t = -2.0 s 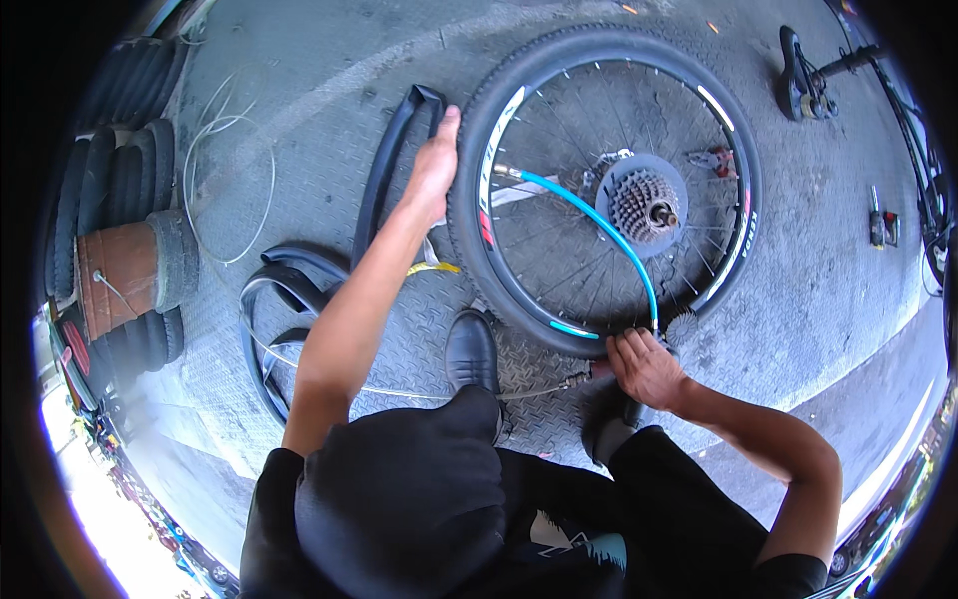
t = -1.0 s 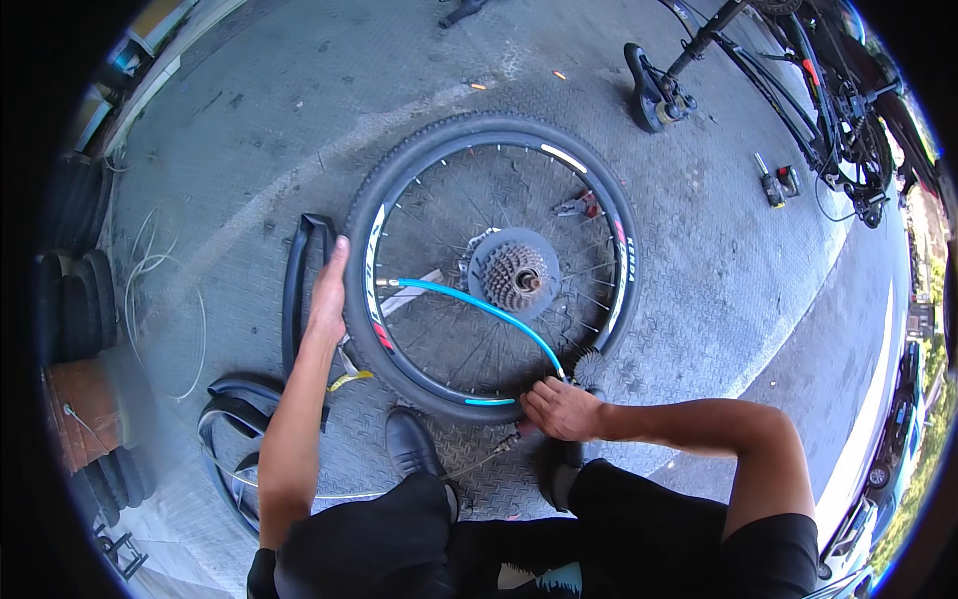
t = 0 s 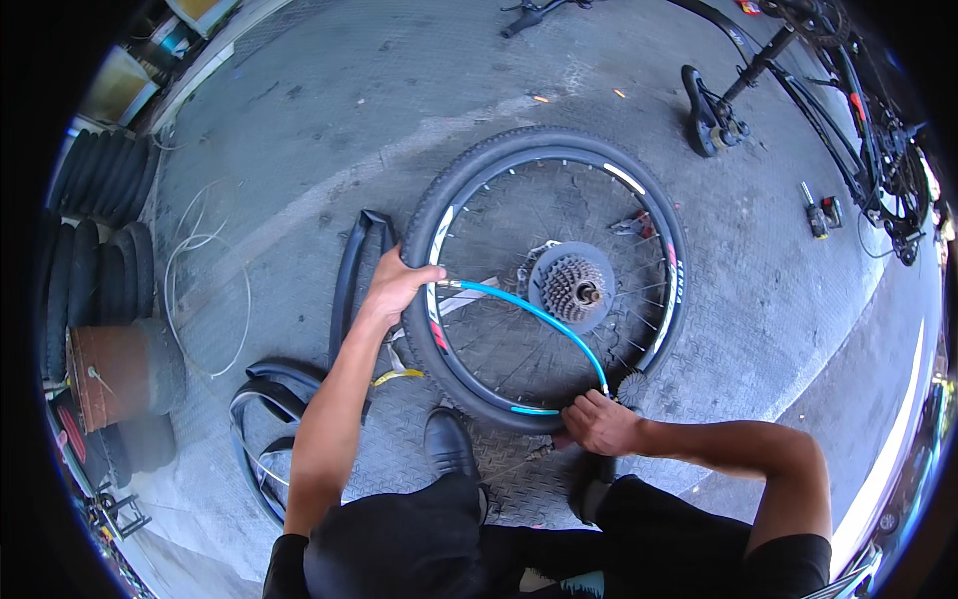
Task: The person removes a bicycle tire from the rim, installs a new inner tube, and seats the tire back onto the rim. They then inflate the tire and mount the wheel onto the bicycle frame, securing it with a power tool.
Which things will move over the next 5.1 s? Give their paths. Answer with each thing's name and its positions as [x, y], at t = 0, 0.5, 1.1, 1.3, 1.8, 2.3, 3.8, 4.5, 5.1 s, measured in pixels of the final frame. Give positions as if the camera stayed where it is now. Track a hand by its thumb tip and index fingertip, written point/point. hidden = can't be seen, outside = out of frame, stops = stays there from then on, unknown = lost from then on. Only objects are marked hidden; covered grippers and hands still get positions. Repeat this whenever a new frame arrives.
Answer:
left hand: [443, 274]/[434, 256] [433, 274]/[429, 261] [434, 273]/[429, 261] [437, 272]/[430, 263] [392, 228]/[430, 243] [404, 264]/[445, 276] [398, 274]/[424, 295] [426, 305]/[422, 293] [435, 309]/[436, 296]
right hand: [571, 435]/[575, 416] [563, 440]/[577, 420] [564, 441]/[580, 424] [572, 436]/[585, 426] [581, 432]/[569, 404] [588, 424]/[582, 403] [569, 439]/[575, 411] [569, 438]/[577, 412] [590, 431]/[576, 403]

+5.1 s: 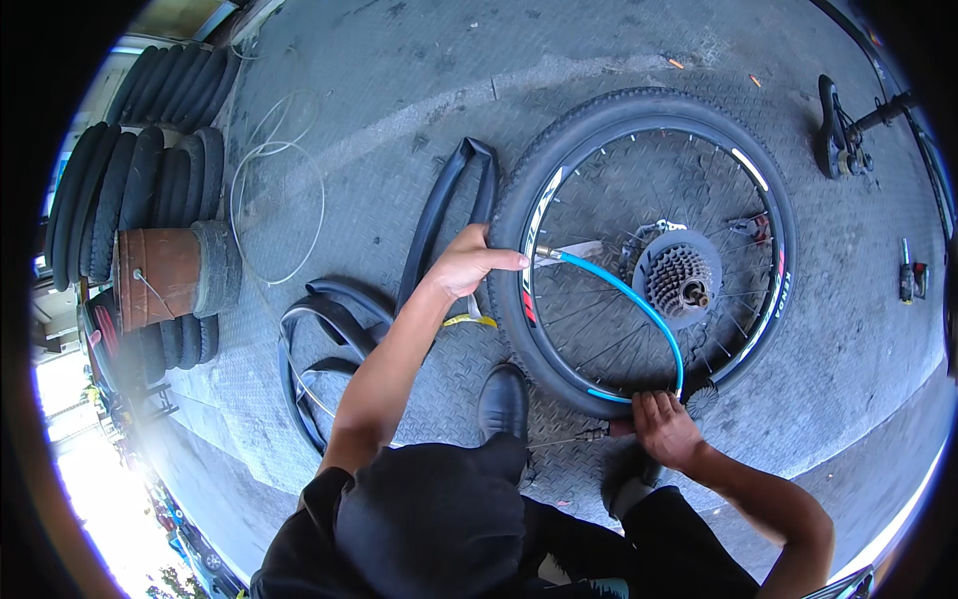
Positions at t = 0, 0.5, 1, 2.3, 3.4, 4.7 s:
tire inflator with gauge and blue hose: [675, 406] [677, 407] [670, 406] [671, 407] [673, 424] [786, 291]
left hand: [524, 261]/[526, 246] [535, 163]/[529, 176] [554, 129]/[546, 144] [464, 231]/[502, 231] [478, 234]/[513, 236] [464, 218]/[475, 232]
right hand: [644, 425]/[640, 393] [645, 424]/[639, 394] [642, 421]/[637, 392] [637, 425]/[641, 401] [641, 448]/[642, 415] [801, 222]/[770, 231]

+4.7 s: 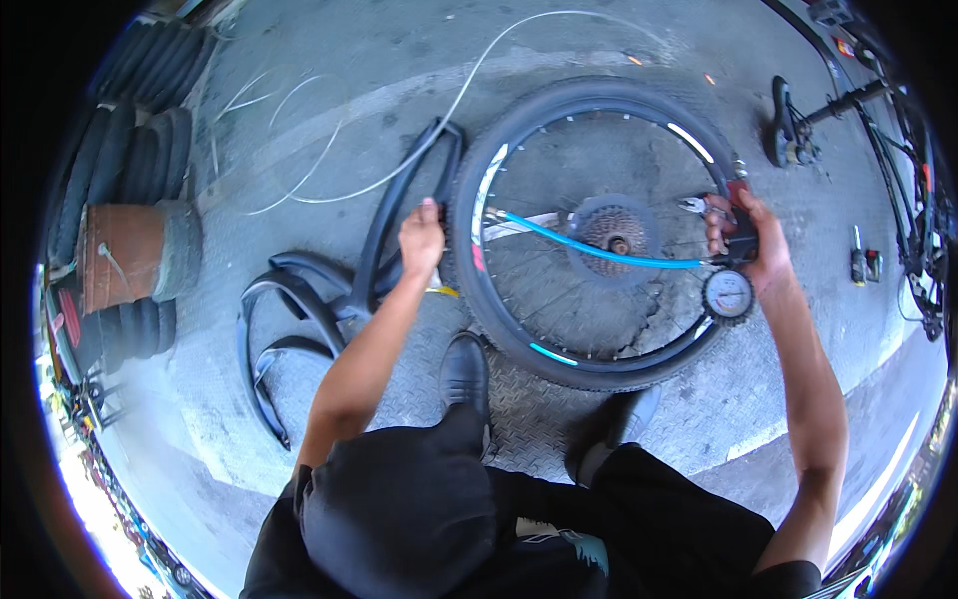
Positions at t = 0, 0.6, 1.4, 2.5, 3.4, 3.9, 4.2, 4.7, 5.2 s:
tire inflator with gauge and blue hose: [730, 252] [716, 284] [711, 288] stops
left hand: [422, 199]/[432, 213] [433, 177]/[457, 190] [436, 184]/[471, 198] stops
right hand: [741, 189]/[712, 199] [735, 217]/[704, 221] [724, 220]/[698, 229] stops

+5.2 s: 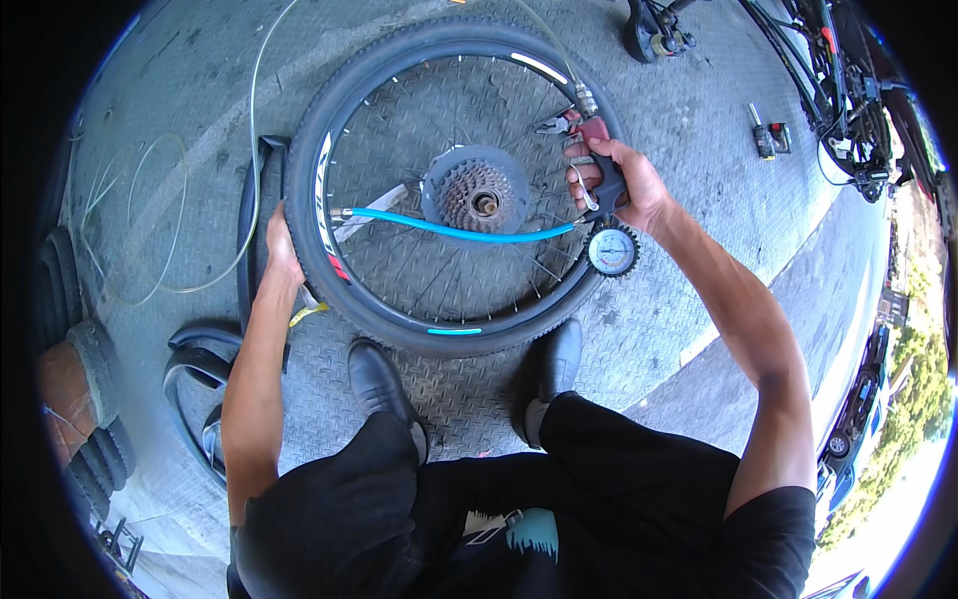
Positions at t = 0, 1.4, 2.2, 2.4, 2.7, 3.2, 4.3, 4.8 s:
bicycle rear wheel with black tire: [458, 187] [441, 192] [442, 197] [442, 197] [442, 197] [456, 188] [488, 43] [481, 9]
tire inflator with gauge and blue hose: [603, 210] [603, 183] outside hidden [175, 93] stops
left hand: [291, 199]/[322, 197] [309, 188]/[341, 193] [305, 202]/[313, 204] [230, 259]/[220, 255] [227, 259]/[230, 255] [447, 257]/[446, 236] unknown
right hand: [596, 140]/[573, 156] [388, 204]/[413, 200] unknown

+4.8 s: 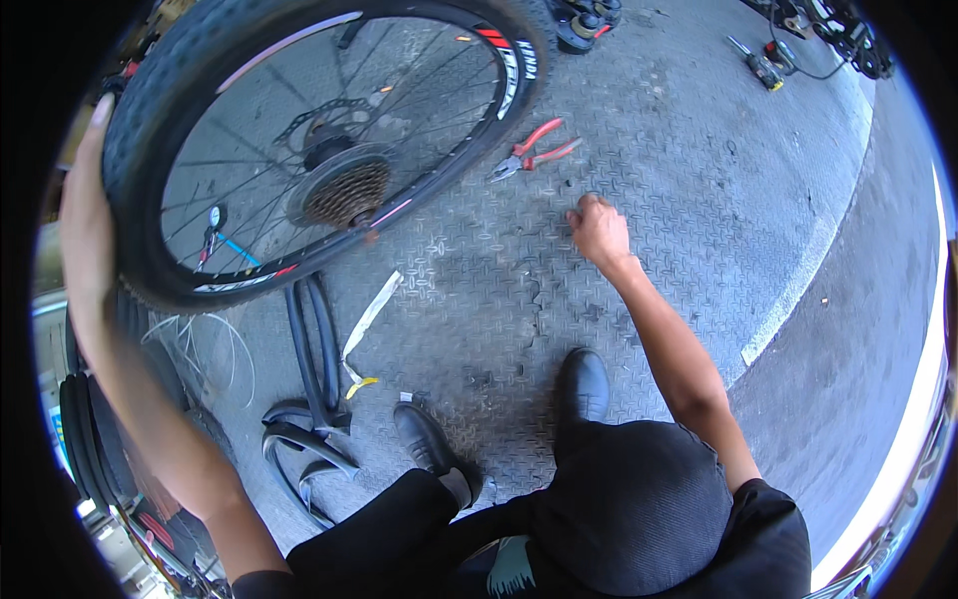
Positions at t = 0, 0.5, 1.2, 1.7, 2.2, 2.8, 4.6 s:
bicycle rear wheel with black tire: [326, 142] [281, 123] [249, 157] [232, 184] [238, 175] [243, 171] [261, 176]
small black valve cap: [575, 214] [472, 246] [281, 274] [277, 268] [278, 279] [275, 275] hidden
right hand: [571, 209]/[583, 204] [476, 246]/[478, 236] [276, 266]/[276, 262] [274, 264]/[297, 269] [277, 279]/[298, 290] [271, 269]/[291, 281] [467, 278]/[476, 266]

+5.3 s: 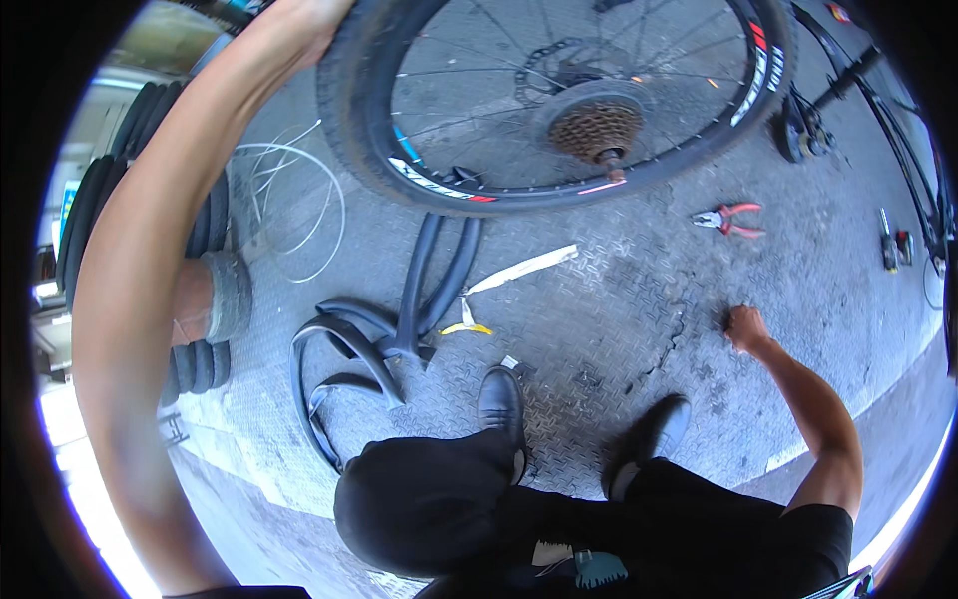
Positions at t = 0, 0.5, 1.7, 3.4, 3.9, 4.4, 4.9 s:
bicycle rear wheel with black tire: [557, 78] [551, 76] [757, 97] hidden hidden hidden hidden
left hand: outside outside [818, 16]/[750, 5] [911, 241]/[900, 245] unknown
right hand: [726, 329]/[727, 325] [434, 269]/[442, 273] [891, 166]/[877, 200] unknown

